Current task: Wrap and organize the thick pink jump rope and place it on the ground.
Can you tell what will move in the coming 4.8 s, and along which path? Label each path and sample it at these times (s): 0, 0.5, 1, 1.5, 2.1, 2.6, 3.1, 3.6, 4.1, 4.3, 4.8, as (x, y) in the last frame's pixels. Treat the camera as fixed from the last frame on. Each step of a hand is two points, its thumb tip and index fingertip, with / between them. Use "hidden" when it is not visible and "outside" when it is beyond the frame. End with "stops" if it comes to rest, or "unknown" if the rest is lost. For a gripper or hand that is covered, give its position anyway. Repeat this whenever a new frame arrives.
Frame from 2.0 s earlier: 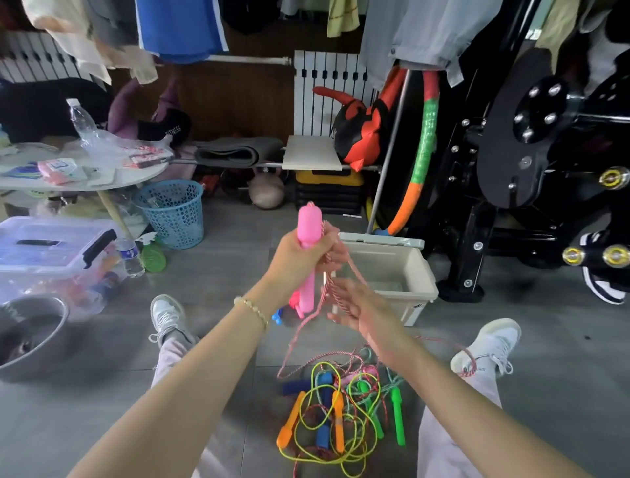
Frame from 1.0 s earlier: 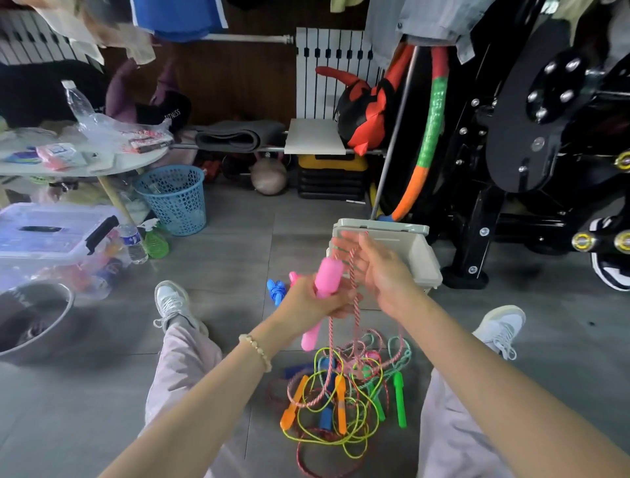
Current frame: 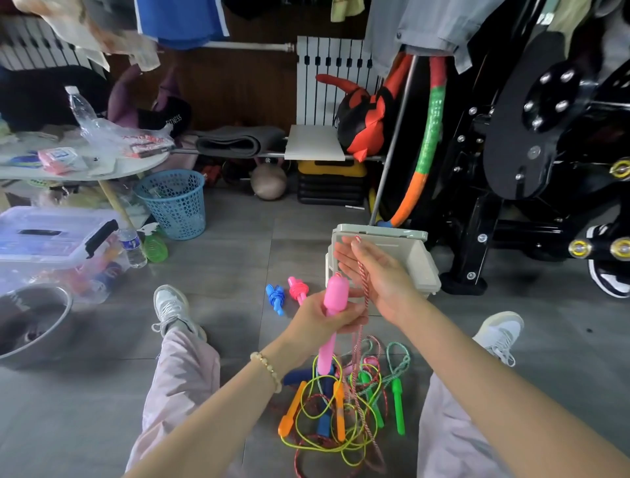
thick pink jump rope: (335, 313) (321, 286) (300, 281) (299, 246) (322, 276) (302, 246) (317, 287) (279, 247) (330, 326) (318, 298) (315, 311)
left hand: (361, 310)/(361, 299) (346, 265)/(344, 267) (332, 267)/(332, 268) (320, 211)/(320, 209) (346, 264)/(347, 258) (325, 215)/(322, 215) (347, 276)/(346, 275) (293, 184)/(289, 184) (349, 314)/(352, 311) (341, 283)/(342, 284) (321, 275)/(333, 286)
right hand: (352, 243)/(341, 239) (353, 261)/(331, 261) (354, 248)/(344, 248) (337, 246)/(317, 252) (349, 203)/(335, 200) (342, 227)/(320, 235) (342, 211)/(330, 212) (309, 299)/(296, 309) (341, 234)/(328, 239) (351, 249)/(331, 256) (335, 284)/(338, 270)

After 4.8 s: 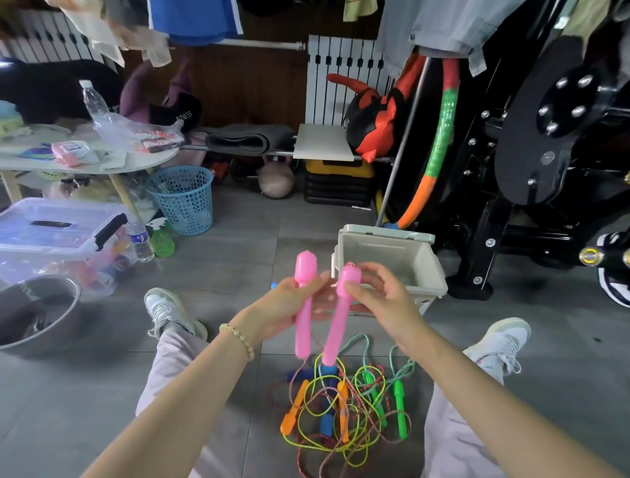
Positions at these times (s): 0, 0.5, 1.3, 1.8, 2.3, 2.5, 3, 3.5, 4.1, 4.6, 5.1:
thick pink jump rope: (325, 310) (335, 326) (341, 303) (346, 292) (349, 281) (350, 287) (340, 277) (305, 255) (321, 260) (340, 283) (343, 294)
left hand: (332, 275)/(343, 287) (357, 309)/(369, 303) (360, 308)/(354, 282) (356, 324)/(355, 318) (357, 306)/(357, 301) (356, 313)/(358, 311) (349, 291)/(355, 298) (314, 255)/(320, 268) (325, 264)/(323, 285) (344, 290)/(329, 312) (349, 305)/(330, 320)
right hand: (346, 285)/(349, 270) (338, 288)/(349, 255) (337, 261)/(337, 246) (345, 252)/(346, 236) (351, 240)/(348, 224) (350, 246)/(346, 228) (353, 229)/(337, 225) (324, 299)/(322, 296) (330, 269)/(337, 270) (335, 268)/(344, 266) (339, 281)/(336, 274)

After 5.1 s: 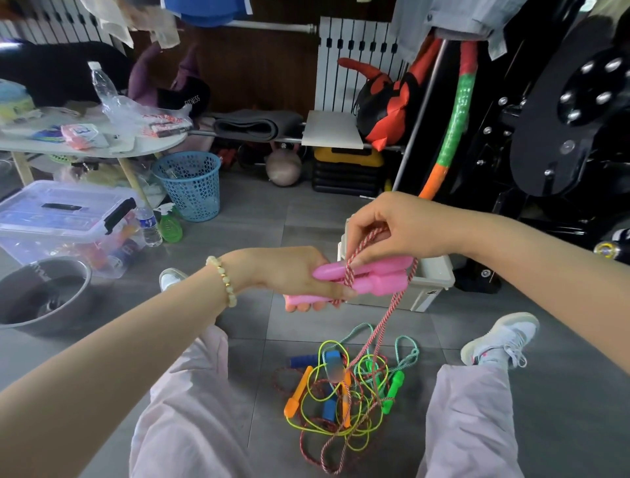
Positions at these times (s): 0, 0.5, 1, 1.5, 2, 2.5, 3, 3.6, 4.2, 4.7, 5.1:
thick pink jump rope: (351, 280) (348, 310) (327, 275) (323, 261) (320, 256) (326, 266) (334, 287) (336, 297) (346, 309) (334, 283) (327, 259)
left hand: (357, 291)/(337, 306) (353, 312)/(324, 332) (329, 273)/(309, 305) (329, 262)/(308, 291) (325, 256)/(311, 281) (337, 271)/(322, 285) (351, 291)/(322, 295) (345, 301)/(316, 302) (353, 311)/(330, 315) (334, 277)/(318, 294) (323, 254)/(324, 250)
right hand: (348, 267)/(345, 259) (331, 288)/(330, 278) (350, 278)/(315, 291) (323, 286)/(319, 293) (340, 278)/(337, 266) (339, 259)/(348, 263) (330, 276)/(368, 279) (337, 280)/(348, 289) (343, 286)/(341, 291) (359, 276)/(336, 271) (342, 288)/(331, 276)

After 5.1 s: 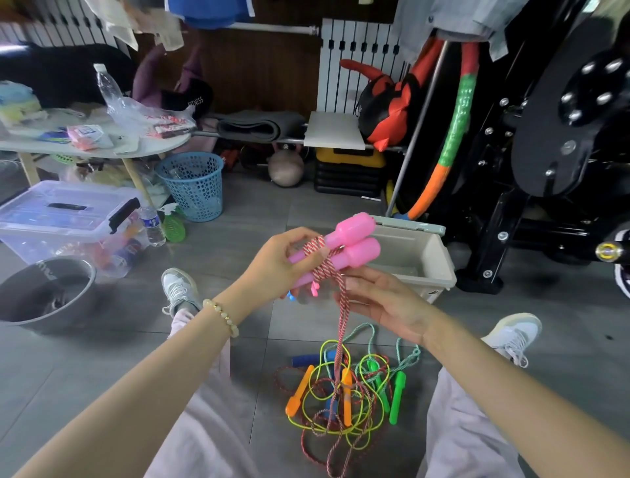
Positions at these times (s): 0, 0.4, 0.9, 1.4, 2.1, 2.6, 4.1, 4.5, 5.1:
thick pink jump rope: (328, 256) (320, 246) (316, 239) (326, 272) (332, 278) (339, 291) (313, 252) (319, 277) (329, 282)
left hand: (324, 251)/(325, 248) (317, 230)/(315, 243) (314, 226)/(311, 238) (335, 260)/(330, 269) (339, 283)/(327, 267) (351, 295)/(338, 284) (320, 238)/(304, 258) (335, 270)/(323, 284) (348, 298)/(320, 284)
right hand: (343, 285)/(332, 273) (340, 268)/(333, 262) (346, 251)/(338, 265) (333, 265)/(342, 262) (343, 255)/(338, 264) (331, 269)/(355, 276) (334, 273)/(333, 263) (337, 281)/(350, 278) (339, 282)/(352, 281)

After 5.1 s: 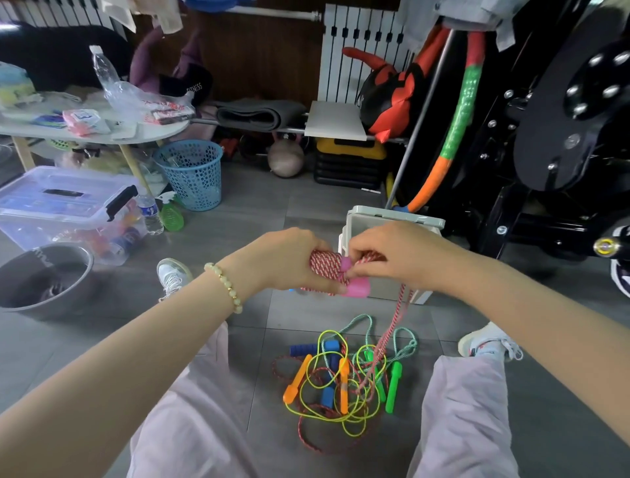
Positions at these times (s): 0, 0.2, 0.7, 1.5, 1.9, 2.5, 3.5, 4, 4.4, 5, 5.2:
thick pink jump rope: (332, 271) (337, 277) (339, 286) (310, 231) (308, 252) (331, 287) (327, 277) (322, 265) (306, 243) (327, 292) (328, 298)
left hand: (350, 287)/(322, 273) (356, 285)/(328, 277) (352, 287)/(327, 288) (317, 216)/(310, 233) (323, 243)/(305, 260) (352, 294)/(333, 288) (336, 279)/(341, 229) (332, 262)/(331, 252) (317, 238)/(311, 242) (350, 296)/(335, 291) (338, 295)/(336, 289)
right hand: (341, 270)/(355, 270) (339, 273)/(381, 262) (340, 240)/(341, 256) (324, 264)/(319, 268) (324, 258)/(330, 254) (329, 280)/(341, 265) (344, 246)/(322, 253) (344, 259)/(334, 266) (323, 272)/(328, 285) (326, 267)/(337, 265) (333, 283)/(326, 271)

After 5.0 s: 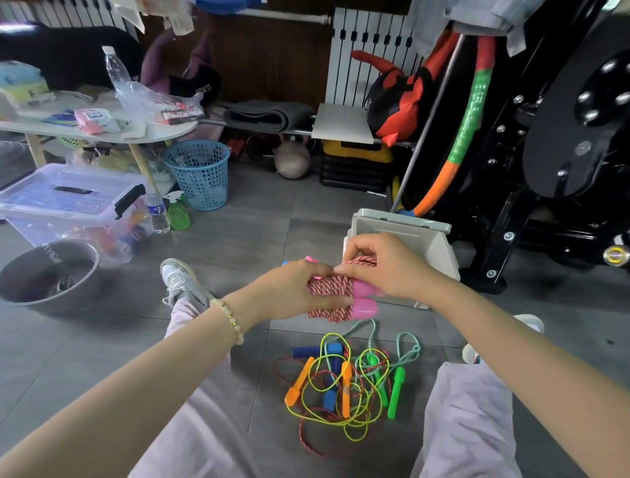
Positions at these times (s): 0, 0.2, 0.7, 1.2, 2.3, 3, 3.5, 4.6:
thick pink jump rope: (333, 296) (333, 301) (336, 303) (329, 297) (330, 260) (328, 278) (337, 310) (331, 272)
left hand: (356, 300)/(340, 295) (344, 298)/(342, 292) (349, 304)/(330, 296) (335, 290)/(324, 292) (331, 252)/(316, 255) (327, 247)/(313, 277) (348, 313)/(331, 302) (328, 261)/(333, 252)
right hand: (332, 270)/(343, 269) (339, 286)/(332, 275) (330, 280)/(348, 282) (336, 274)/(320, 266) (340, 280)/(325, 272) (334, 254)/(339, 273) (326, 284)/(329, 284) (337, 285)/(334, 301)

